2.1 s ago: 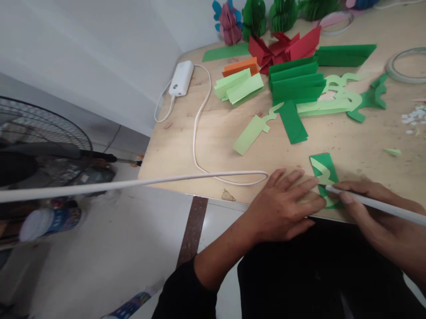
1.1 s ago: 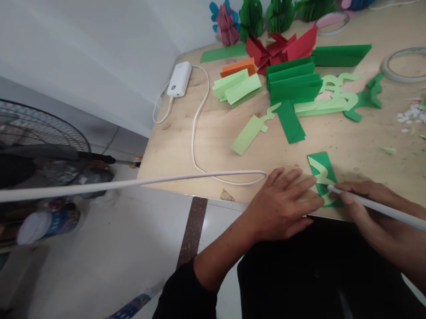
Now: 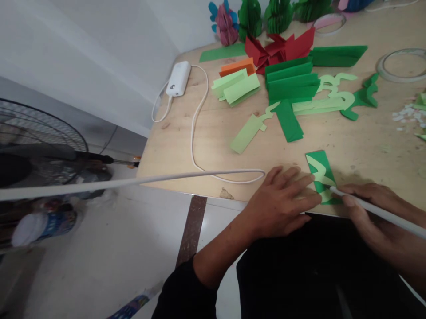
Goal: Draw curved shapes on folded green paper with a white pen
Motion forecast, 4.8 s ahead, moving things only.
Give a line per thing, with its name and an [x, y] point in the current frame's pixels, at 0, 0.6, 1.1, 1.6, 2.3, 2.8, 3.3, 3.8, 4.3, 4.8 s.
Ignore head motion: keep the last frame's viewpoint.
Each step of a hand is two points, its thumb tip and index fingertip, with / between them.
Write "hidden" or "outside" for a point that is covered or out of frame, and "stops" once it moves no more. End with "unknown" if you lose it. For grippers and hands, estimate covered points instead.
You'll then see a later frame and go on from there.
white pen: [378, 211] [379, 213] [382, 222] [382, 229] [370, 201] [369, 200] [371, 200] [373, 201] [376, 198] [376, 197]
right hand: [346, 201]/[336, 191] [346, 203]/[338, 193] [345, 204]/[333, 187] [343, 205]/[334, 187] [344, 193]/[337, 195] [343, 194]/[335, 197] [343, 194]/[335, 195] [348, 193]/[340, 194] [352, 190]/[348, 192] [353, 188]/[348, 190]

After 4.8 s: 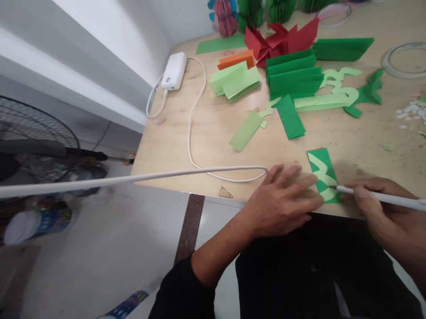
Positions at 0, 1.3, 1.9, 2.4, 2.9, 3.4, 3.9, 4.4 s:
white pen: [379, 197] [399, 198] [372, 220] [364, 219] [360, 217] [358, 217] [404, 225] outside
light green wavy paper template: [322, 175] [325, 177] [324, 179] [324, 183] [325, 183] [321, 184] [341, 186] [403, 179]
folded green paper: [326, 173] [329, 175] [329, 176] [328, 175] [328, 176] [326, 179] [341, 190] [328, 179]
left hand: [306, 215]/[318, 202] [311, 218]/[318, 202] [317, 185]/[314, 180] [311, 182]/[311, 181] [309, 173]/[314, 164] [300, 177]/[298, 174] [321, 181]/[317, 173] [309, 163]/[311, 153]
right hand: [357, 188]/[350, 189] [372, 188]/[359, 178] [345, 194]/[341, 180] [340, 195]/[339, 180] [338, 195]/[337, 181] [336, 196]/[337, 182] [367, 196]/[358, 176] outside/[419, 176]

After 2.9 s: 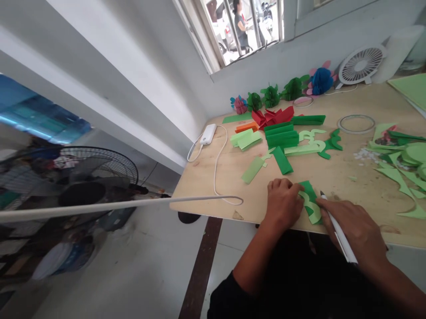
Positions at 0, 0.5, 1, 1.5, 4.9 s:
white pen: [339, 230] [339, 231] [359, 228] [400, 220] [378, 224]
light green wavy paper template: [310, 204] [307, 205] [314, 202] [347, 194] [343, 202]
folded green paper: [311, 198] [308, 200] [314, 205] [312, 201] [276, 151]
folded green paper: [282, 160] [282, 160] [282, 160] [282, 160] [273, 149]
left hand: [301, 198]/[303, 191] [294, 202]/[292, 199] [304, 201]/[299, 195] [297, 189]/[298, 182] [282, 170]/[296, 167]
right hand: [322, 214]/[315, 201] [321, 215]/[315, 202] [327, 207]/[326, 195] [363, 198]/[367, 194] [353, 215]/[351, 204]

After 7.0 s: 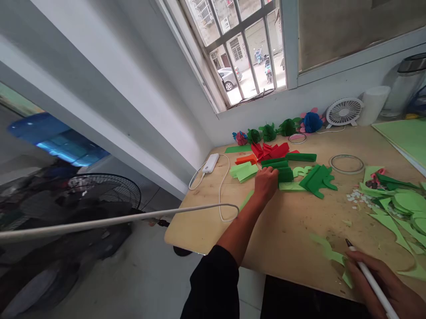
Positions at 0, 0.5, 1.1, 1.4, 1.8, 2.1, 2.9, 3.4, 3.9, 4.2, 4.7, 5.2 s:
white pen: [373, 283] [374, 284] [382, 295] [396, 301] [405, 297] [380, 286] [349, 271] [343, 287] [340, 301] [348, 301] [332, 279] [333, 283]
light green wavy paper template: [331, 253] [331, 253] [331, 253] [331, 253] [336, 249] [321, 241] [305, 238] [303, 240] [302, 240] [303, 241] [302, 239] [300, 237]
folded green paper: [282, 175] [282, 175] [273, 185] [287, 236] [291, 242] [293, 243] [300, 245] [299, 245] [298, 245] [300, 246] [297, 244] [295, 240]
left hand: [280, 180]/[276, 173] [280, 179]/[277, 172] [264, 183]/[267, 183] [278, 220]/[280, 217] [286, 240]/[291, 235] [297, 250]/[300, 243] [304, 256]/[309, 252] [304, 256]/[305, 255] stops
right hand: [349, 272]/[346, 254] [350, 271]/[347, 256] [348, 267]/[351, 252] [352, 259]/[356, 251] [356, 254]/[362, 246] [336, 245]/[343, 236] [318, 240]/[321, 234] [320, 258]/[320, 246] [320, 271]/[315, 256] [328, 272]/[321, 253] [317, 264]/[313, 241] [319, 264]/[312, 241]

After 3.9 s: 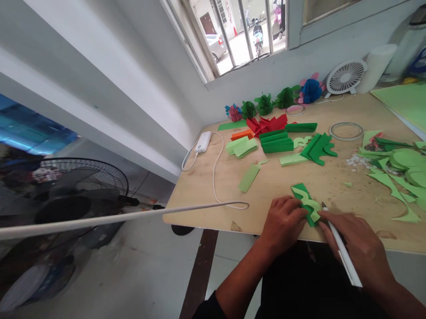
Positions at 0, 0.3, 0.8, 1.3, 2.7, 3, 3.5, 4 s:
white pen: [342, 248] [349, 247] [333, 232] [333, 235] [334, 237] [333, 237] stops
right hand: [322, 227]/[319, 215] [330, 227]/[325, 212] [319, 222]/[315, 203] [320, 222]/[314, 203] [319, 222]/[313, 209] [318, 222]/[313, 209] stops

